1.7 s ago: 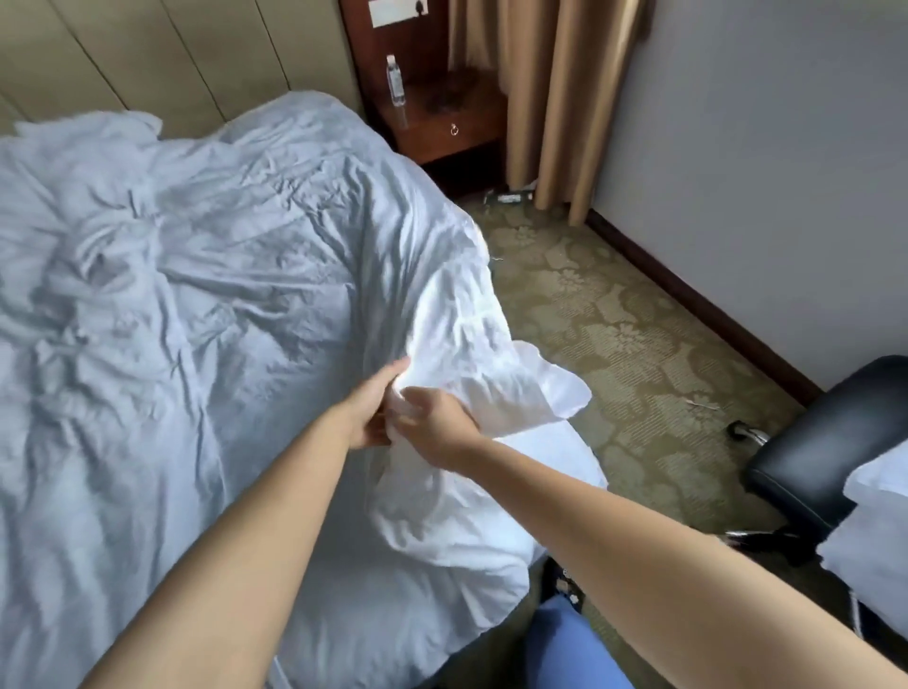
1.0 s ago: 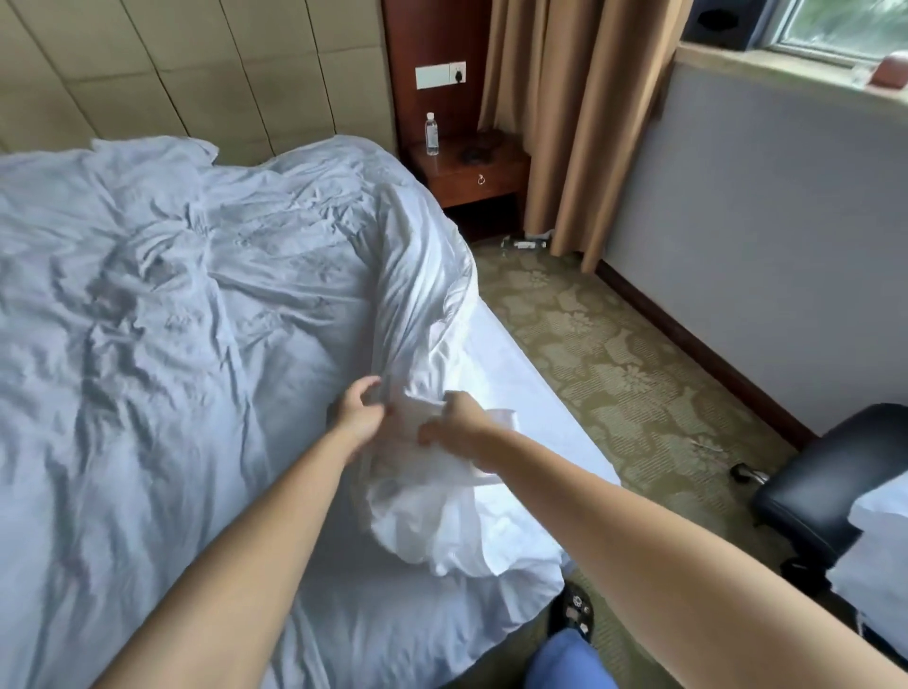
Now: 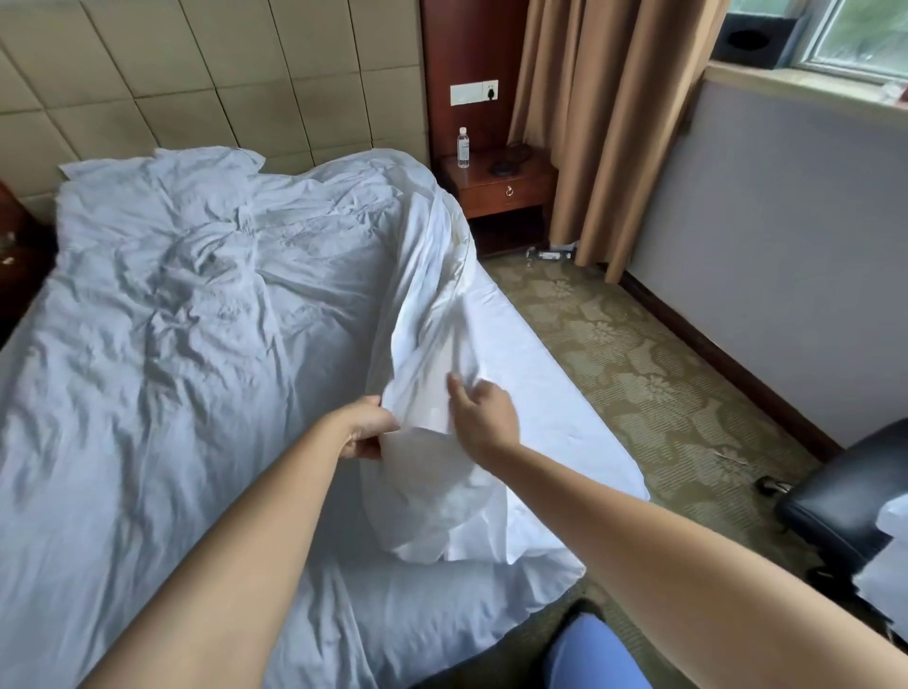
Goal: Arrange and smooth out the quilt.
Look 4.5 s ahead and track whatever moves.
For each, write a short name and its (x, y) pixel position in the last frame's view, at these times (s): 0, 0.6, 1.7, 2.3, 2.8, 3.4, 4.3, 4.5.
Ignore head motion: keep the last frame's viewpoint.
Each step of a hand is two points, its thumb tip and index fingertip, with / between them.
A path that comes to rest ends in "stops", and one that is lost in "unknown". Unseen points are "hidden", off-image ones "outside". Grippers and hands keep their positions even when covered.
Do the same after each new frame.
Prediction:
white quilt: (298, 362) (325, 345) outside outside outside outside (245, 435) (245, 435)
left hand: (401, 438)/(414, 419) (409, 438)/(429, 429) outside outside outside outside outside outside
right hand: (456, 368)/(457, 411) (411, 462)/(432, 432) outside outside outside outside outside outside

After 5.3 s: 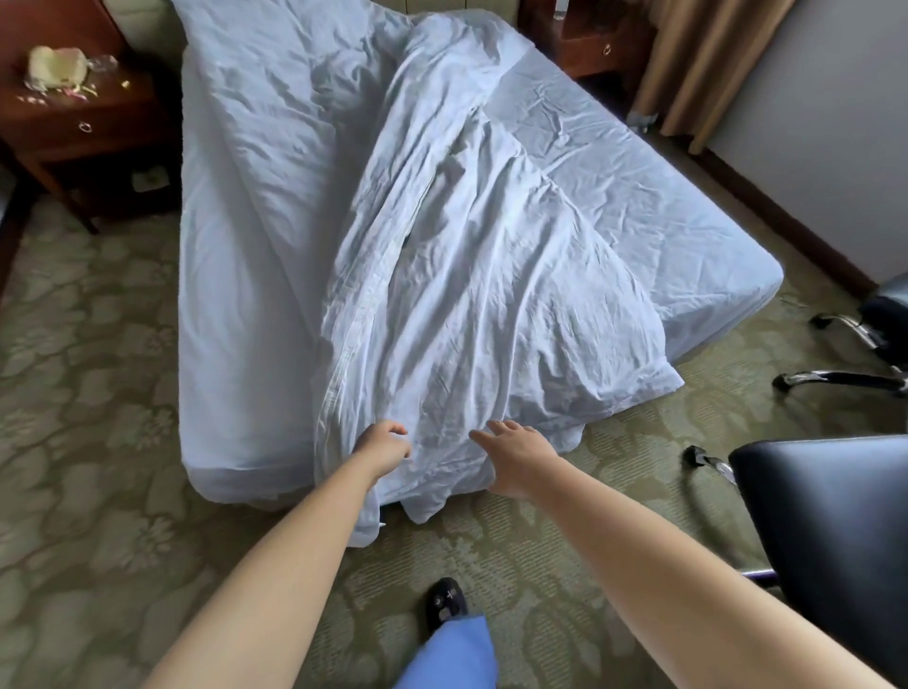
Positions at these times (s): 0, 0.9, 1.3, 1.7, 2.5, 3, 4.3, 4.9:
white quilt: (418, 249) (418, 249) (418, 249) (424, 243) (416, 235) (405, 209) (427, 217) (430, 225)
left hand: (403, 450)/(406, 433) (344, 280)/(356, 275) (317, 271)/(338, 270) (313, 299)/(335, 294) (259, 284)/(275, 281) (216, 259)/(236, 259) (271, 176)/(290, 181) (314, 152)/(321, 163)
right hand: (489, 476)/(468, 421) (421, 285)/(417, 266) (360, 264)/(388, 258) (346, 282)/(381, 284) (337, 273)/(338, 257) (284, 268)/(299, 254) (327, 182)/(373, 203) (284, 199)/(296, 179)

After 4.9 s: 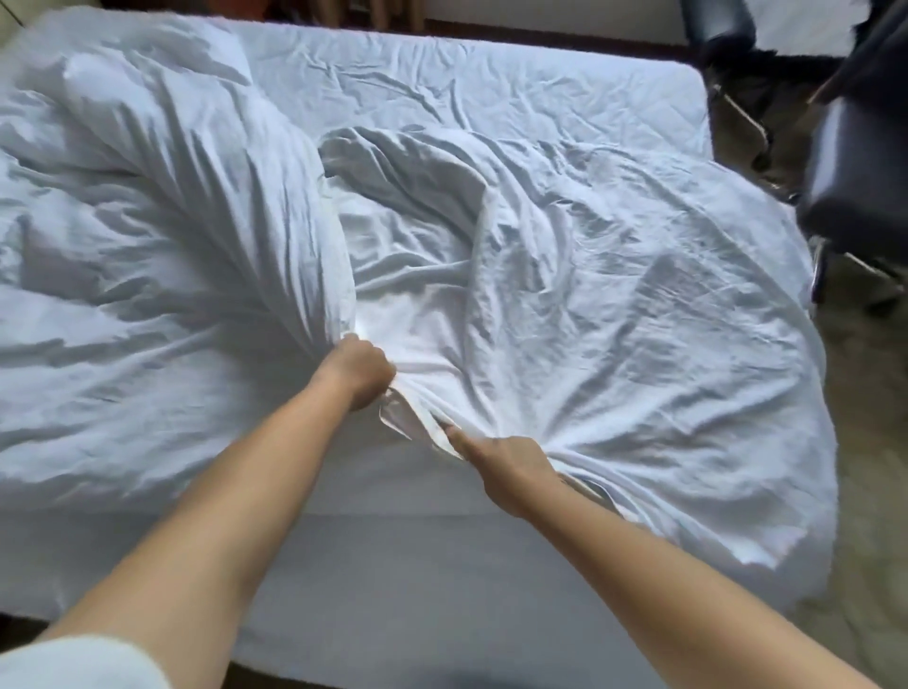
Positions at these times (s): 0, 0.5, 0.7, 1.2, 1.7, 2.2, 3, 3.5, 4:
white quilt: (418, 298) (366, 329) (372, 353) (348, 292) (348, 292) (344, 324) (311, 282) (269, 317) (268, 312)
left hand: (371, 366)/(377, 367) (313, 567)/(333, 516) (323, 684)/(355, 617) (237, 627)/(283, 562) (99, 516)/(166, 471) (171, 359)/(222, 332) outside/(23, 251) outside outside
right hand: (494, 456)/(444, 419) (548, 538)/(525, 518) (561, 657)/(540, 619) (419, 618)/(408, 541) (238, 529)/(256, 463) (242, 371)/(281, 338) (86, 369)/(64, 316) outside/(29, 485) (42, 373)/(68, 342)

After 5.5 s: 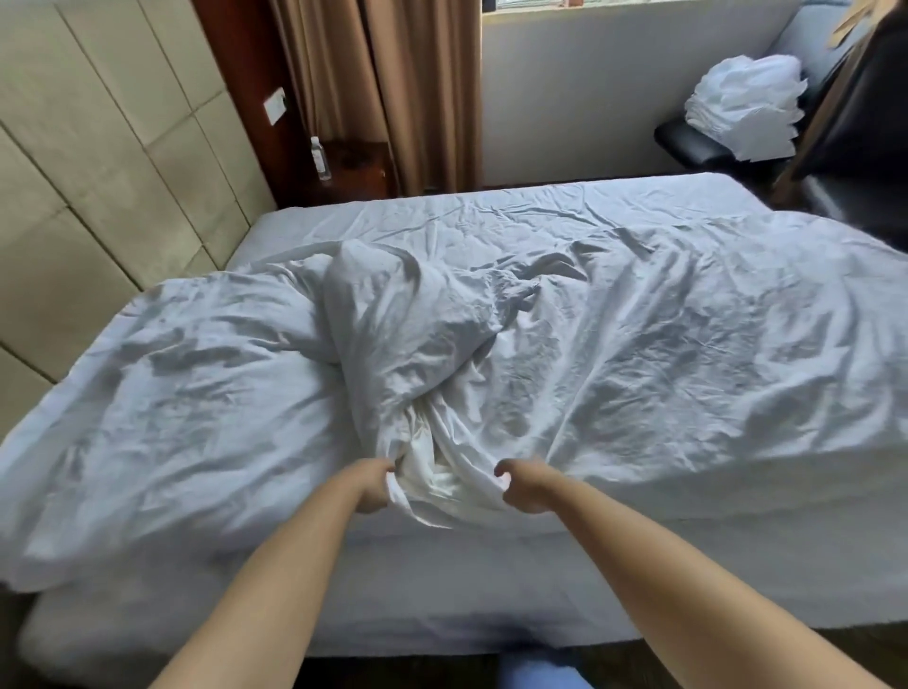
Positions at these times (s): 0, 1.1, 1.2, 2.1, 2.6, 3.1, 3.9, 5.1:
white quilt: (461, 376) (423, 330) (409, 325) (265, 366) (233, 363) (204, 373) (205, 390) (272, 384)
left hand: (386, 497)/(393, 465) (380, 353)/(391, 341) (362, 367)/(372, 354) (166, 397)/(170, 391) (40, 388)/(48, 376) (58, 412)/(76, 394) outside (235, 490)/(248, 465)
right hand: (511, 488)/(495, 467) (426, 311)/(425, 335) (389, 300)/(394, 318) (213, 433)/(203, 417) (184, 406)/(193, 380) (152, 444)/(177, 393) (208, 460)/(211, 456) (286, 465)/(283, 440)

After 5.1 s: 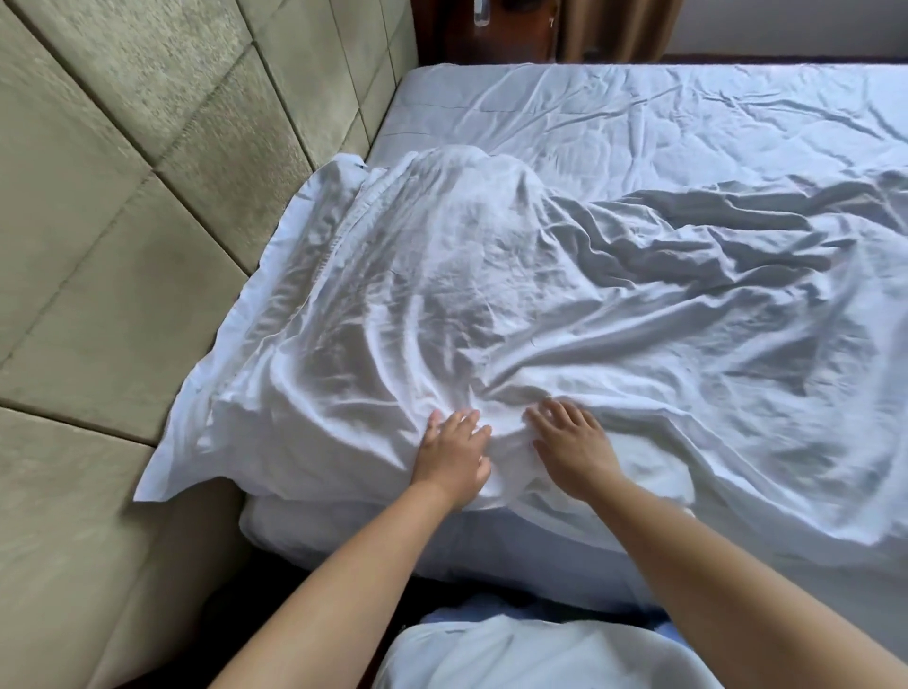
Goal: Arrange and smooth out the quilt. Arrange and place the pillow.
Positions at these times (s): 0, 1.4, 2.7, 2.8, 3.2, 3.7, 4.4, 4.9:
white quilt: (546, 341) (698, 368) (834, 414) (831, 417) outside outside (706, 320) (706, 320)
left hand: (483, 452)/(487, 421) (665, 605)/(674, 541) (735, 608)/(746, 609) (740, 601)/(741, 592) (846, 602)/(854, 616) outside outside outside
right hand: (538, 434)/(526, 399) (766, 624)/(764, 620) (888, 640)/(887, 641) (882, 624)/(880, 624) outside outside outside outside

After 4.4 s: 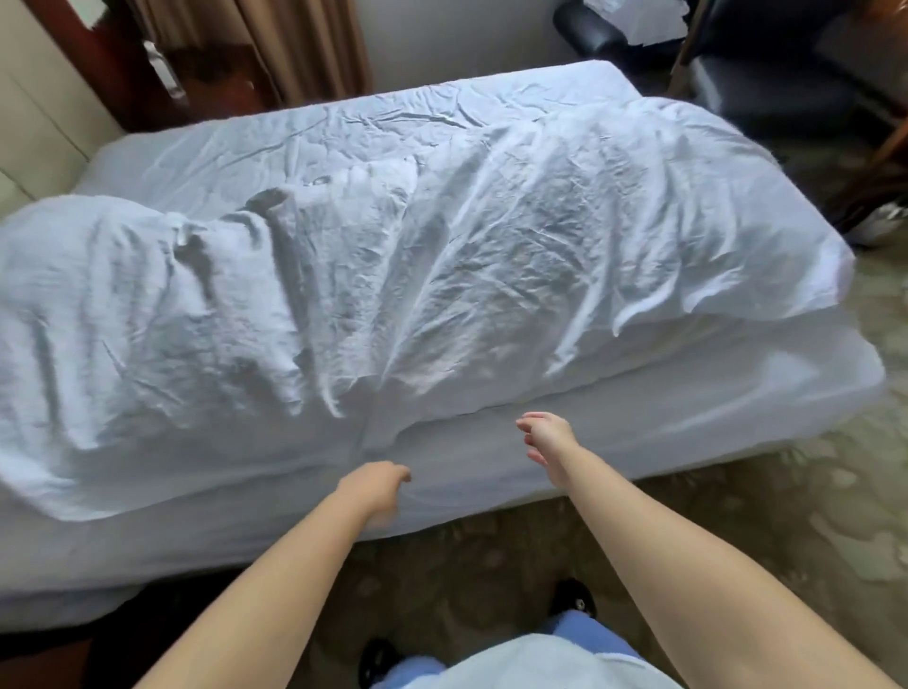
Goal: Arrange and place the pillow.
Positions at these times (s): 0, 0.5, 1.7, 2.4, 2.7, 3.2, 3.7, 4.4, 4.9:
white quilt: (418, 291) (418, 291) (608, 242) (443, 301) (443, 301) (443, 301) (766, 171) (709, 197) (693, 192)
left hand: (383, 493)/(410, 470) (547, 416)/(551, 411) (623, 335)/(628, 331) (658, 379)/(669, 376) (672, 331)/(680, 328) (771, 301)/(757, 314) (800, 268)/(805, 268) (796, 341)/(782, 340) (749, 265)/(762, 280)
right hand: (518, 424)/(516, 419) (605, 379)/(599, 378) (756, 275)/(779, 266) (739, 357)/(749, 351) (737, 315)/(726, 324) (829, 281)/(806, 290) (878, 218)/(879, 228) (877, 300)/(874, 306) (820, 247)/(799, 272)

